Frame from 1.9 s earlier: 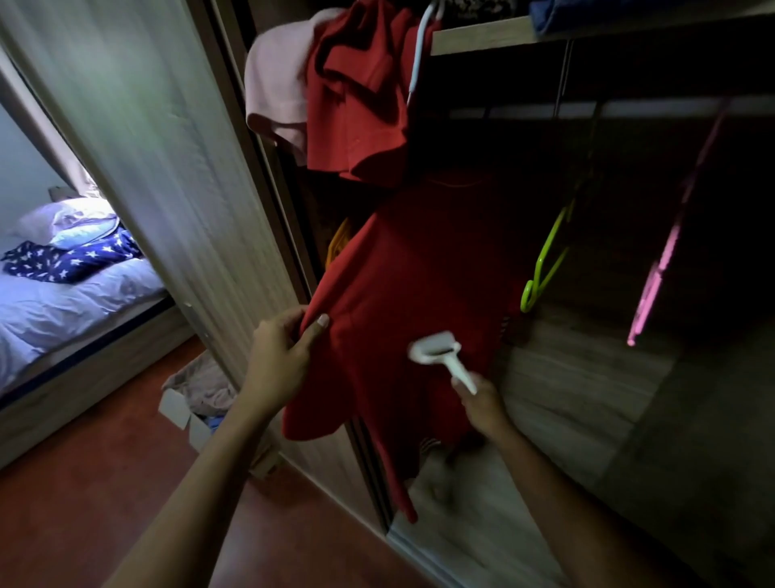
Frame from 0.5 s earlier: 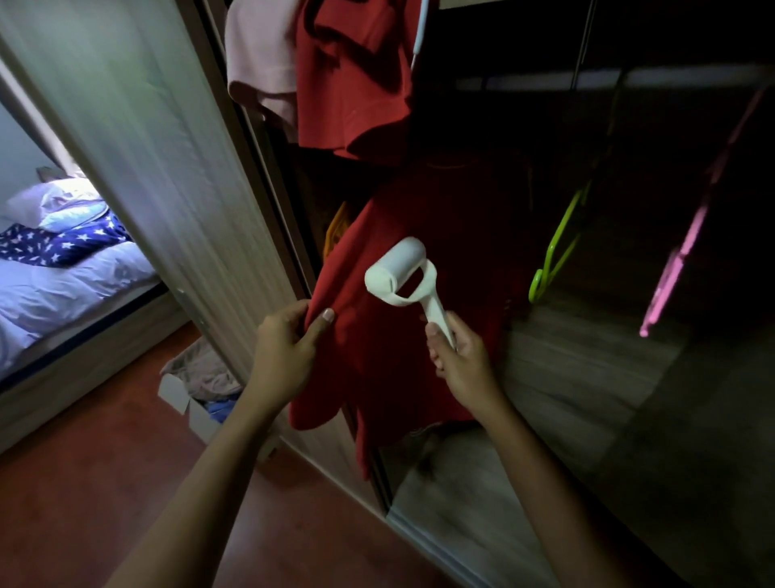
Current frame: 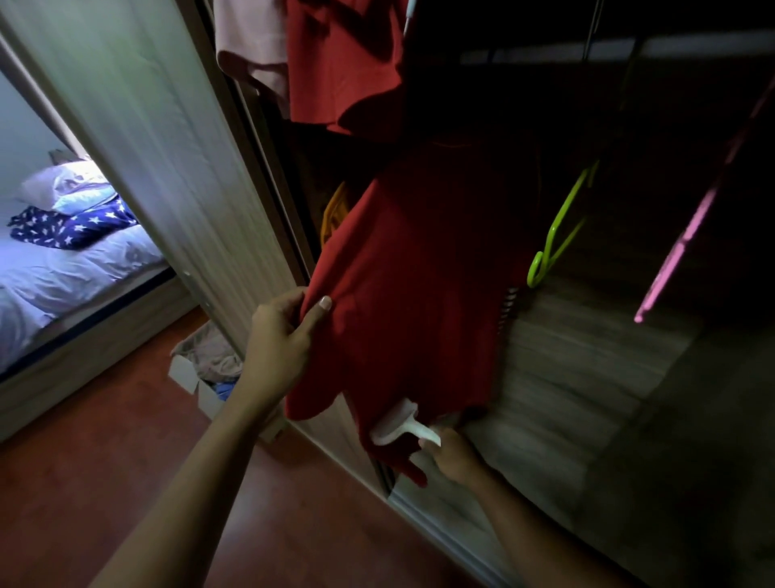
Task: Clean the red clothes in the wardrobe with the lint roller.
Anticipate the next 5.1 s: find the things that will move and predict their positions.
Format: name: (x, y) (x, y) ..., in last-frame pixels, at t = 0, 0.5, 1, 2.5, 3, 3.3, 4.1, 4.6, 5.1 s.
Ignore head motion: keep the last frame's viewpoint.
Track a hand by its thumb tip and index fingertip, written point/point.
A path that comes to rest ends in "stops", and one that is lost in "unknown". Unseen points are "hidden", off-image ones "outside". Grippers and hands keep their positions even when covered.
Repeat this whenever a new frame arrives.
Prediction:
white lint roller: (401, 426) (452, 267) (443, 394) (487, 217) (427, 269) (441, 219) (469, 397) outside hidden
plain red T-shirt: (406, 297) (406, 301) (405, 300) (401, 292) (400, 302) (392, 299) (454, 303) (492, 305) (492, 305)
left hand: (325, 297)/(335, 301) (332, 303)/(340, 296) (333, 301)/(341, 303) (322, 301)/(330, 302) (329, 298)/(334, 305) (343, 301)/(350, 302) (416, 355)/(422, 353) outside unknown
right hand: (420, 439)/(418, 436) (464, 311)/(460, 319) (455, 413)/(457, 413) (487, 254)/(478, 256) (444, 304)/(435, 304) (453, 266)/(444, 270) (489, 428)/(484, 441) outside unknown

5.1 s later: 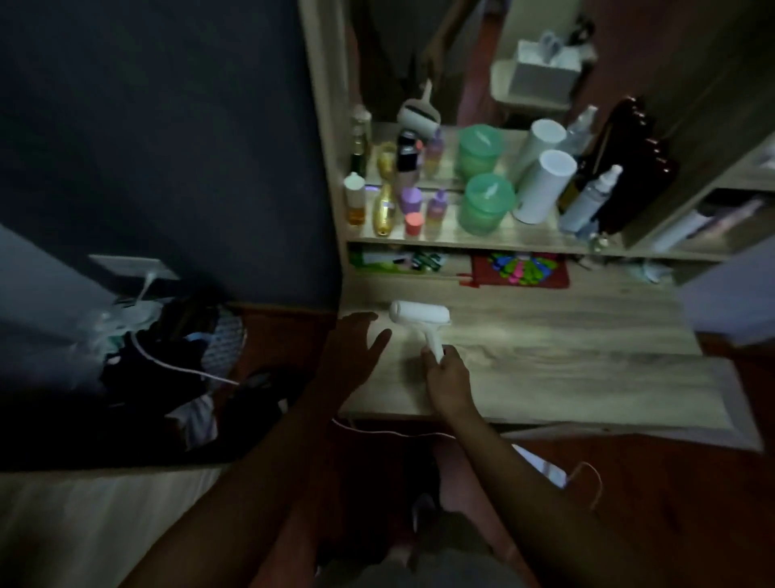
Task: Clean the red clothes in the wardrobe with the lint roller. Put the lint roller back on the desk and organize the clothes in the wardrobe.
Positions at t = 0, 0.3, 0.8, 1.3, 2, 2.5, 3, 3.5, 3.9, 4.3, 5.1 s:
white lint roller: (423, 320) (474, 305) (478, 294) (474, 295) (471, 306) hidden hidden hidden hidden hidden hidden
left hand: (388, 331)/(374, 321) (429, 336)/(413, 318) (429, 327)/(412, 303) (431, 325)/(412, 298) (332, 329)/(305, 311) unknown
right hand: (428, 348)/(428, 356) (472, 331)/(475, 342) (463, 331)/(473, 327) (463, 333)/(473, 329) (368, 324)/(378, 291) unknown

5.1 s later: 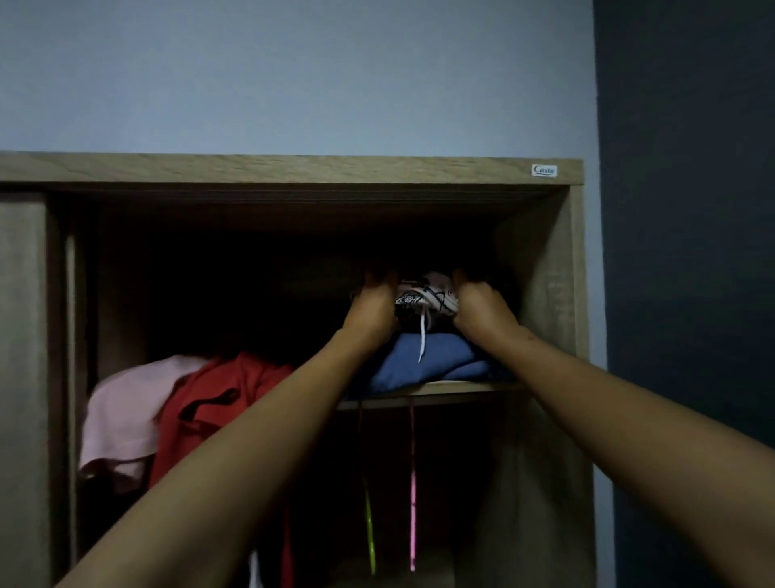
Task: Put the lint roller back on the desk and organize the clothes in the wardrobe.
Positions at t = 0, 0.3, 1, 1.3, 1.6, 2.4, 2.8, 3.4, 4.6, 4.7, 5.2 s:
black-and-white patterned shorts: (425, 299) (422, 312) (429, 317) (433, 326) (423, 323) (433, 328) stops
red polo shirt with white trim: (216, 406) (216, 406) (216, 406) (216, 406) (216, 406) (270, 392) (237, 463) (253, 534) (246, 586) outside outside
left hand: (389, 313)/(392, 277) (398, 326)/(389, 317) (399, 323)/(400, 315) (410, 346)/(403, 321) (393, 345)/(381, 318) (261, 374)/(264, 354) (252, 437)/(248, 417) (255, 390)/(229, 396) (168, 383)/(184, 443) (170, 372)/(202, 445) (192, 442)/(215, 447)
right hand: (461, 307)/(456, 285) (429, 335)/(447, 297) (433, 322)/(441, 310) (440, 330)/(443, 310) (438, 330)/(441, 297) (319, 330)/(324, 341) (274, 376)/(301, 361) (230, 496)/(213, 452) (250, 469)/(246, 423) (242, 488)/(230, 457) (196, 584)/(232, 572)

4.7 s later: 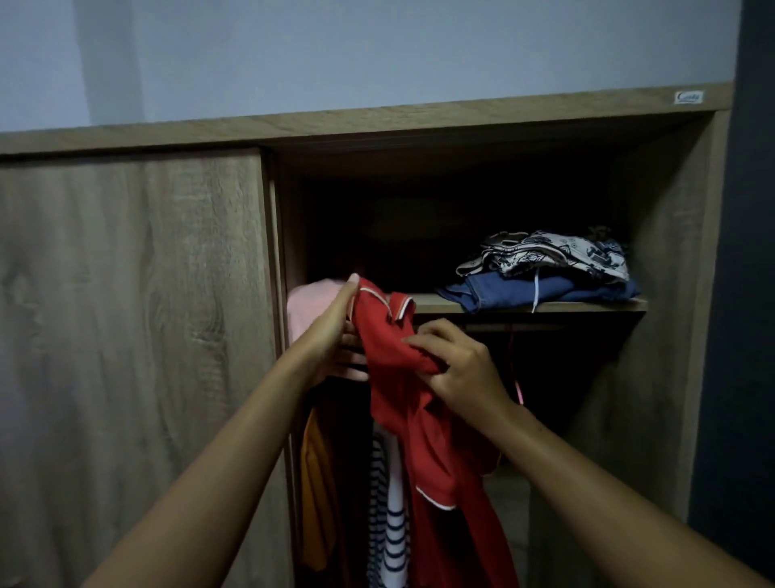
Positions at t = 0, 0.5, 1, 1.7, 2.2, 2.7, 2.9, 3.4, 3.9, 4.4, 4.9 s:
red polo shirt with white trim: (426, 436) (409, 488) (383, 545) (407, 530) (407, 516) (419, 558) outside outside outside outside outside
lime green hanger: hidden hidden hidden (481, 415) (478, 399) (483, 407) (492, 434) (568, 471) (771, 504) (702, 545) outside
left hand: (360, 279)/(378, 333) (374, 330)/(392, 333) (388, 375)/(403, 377) (404, 383)/(393, 406) (406, 380)/(399, 399) (412, 385)/(406, 409) (422, 395)/(417, 423) (455, 413)/(448, 444) (565, 452)/(545, 483) (612, 531)/(614, 506) (467, 519)/(458, 496)
right hand: (414, 361)/(407, 339) (404, 408)/(420, 407) (443, 397)/(450, 396) (476, 393)/(488, 397) (473, 389)/(481, 396) (492, 422)/(504, 439) (520, 473)/(532, 495) outside outside outside outside

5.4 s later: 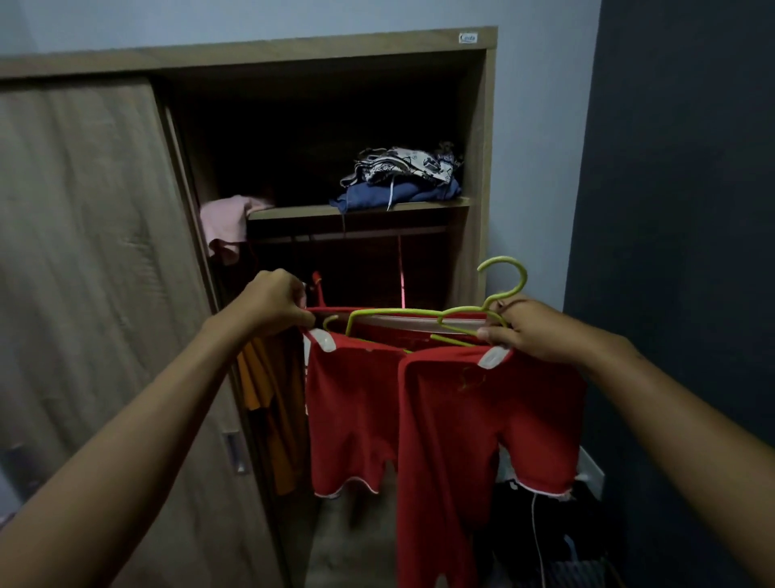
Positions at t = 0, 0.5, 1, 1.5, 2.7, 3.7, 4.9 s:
plain red T-shirt: (318, 289) (318, 289) (318, 289) (318, 289) (318, 289) (317, 330) (319, 343)
red polo shirt with white trim: (436, 436) (437, 441) (434, 452) (436, 446) (426, 444) (334, 320) (320, 298)
lime green hanger: (442, 321) (440, 336) (431, 359) (424, 336) (394, 324) (352, 284) (357, 259)
left hand: (309, 321)/(298, 318) (375, 308)/(361, 326) (368, 322)/(355, 342) (374, 306)/(346, 337) (360, 320)/(347, 327) (325, 290)/(315, 295) (325, 293)/(314, 292)
right hand: (476, 330)/(491, 339) (442, 328)/(448, 326) (431, 280)/(446, 310) (415, 262)/(429, 292) (455, 328)/(468, 339) (369, 297)/(368, 311) (364, 272)/(364, 280)

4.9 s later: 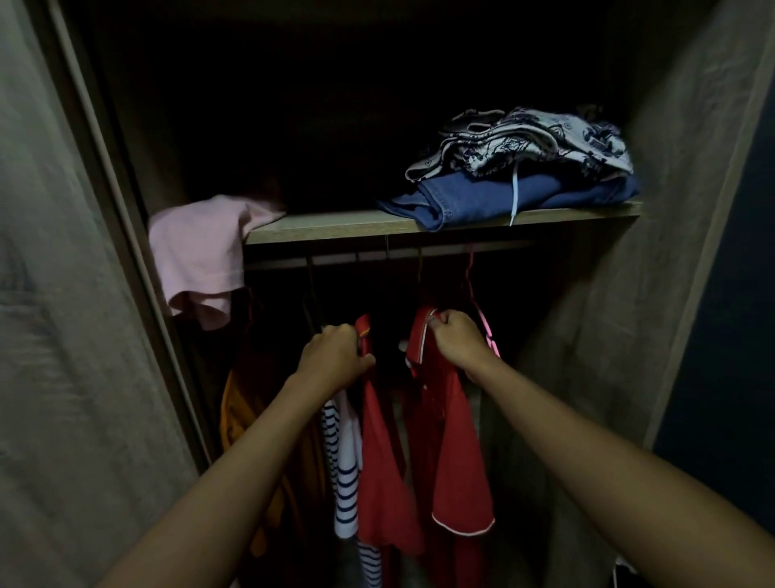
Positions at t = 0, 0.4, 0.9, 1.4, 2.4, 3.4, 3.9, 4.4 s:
plain red T-shirt: (384, 467) (350, 467) stops
red polo shirt with white trim: (451, 455) (387, 471) stops
pink polo shirt: (203, 252) (203, 252) (223, 277) (252, 346) (286, 349) (440, 530) outside outside
left hand: (373, 356)/(352, 352) (342, 269)/(333, 281) (226, 216)/(222, 205) (280, 304)/(258, 310) (272, 239)/(262, 251) (418, 432)/(431, 326) outside/(582, 525) (517, 483)/(497, 470)
right hand: (431, 318)/(433, 331) (406, 293)/(409, 296) (293, 203)/(314, 237) (227, 216)/(293, 173) (311, 432)/(260, 396) (488, 394)/(487, 386) (563, 392)/(593, 388) (620, 452)/(696, 471)

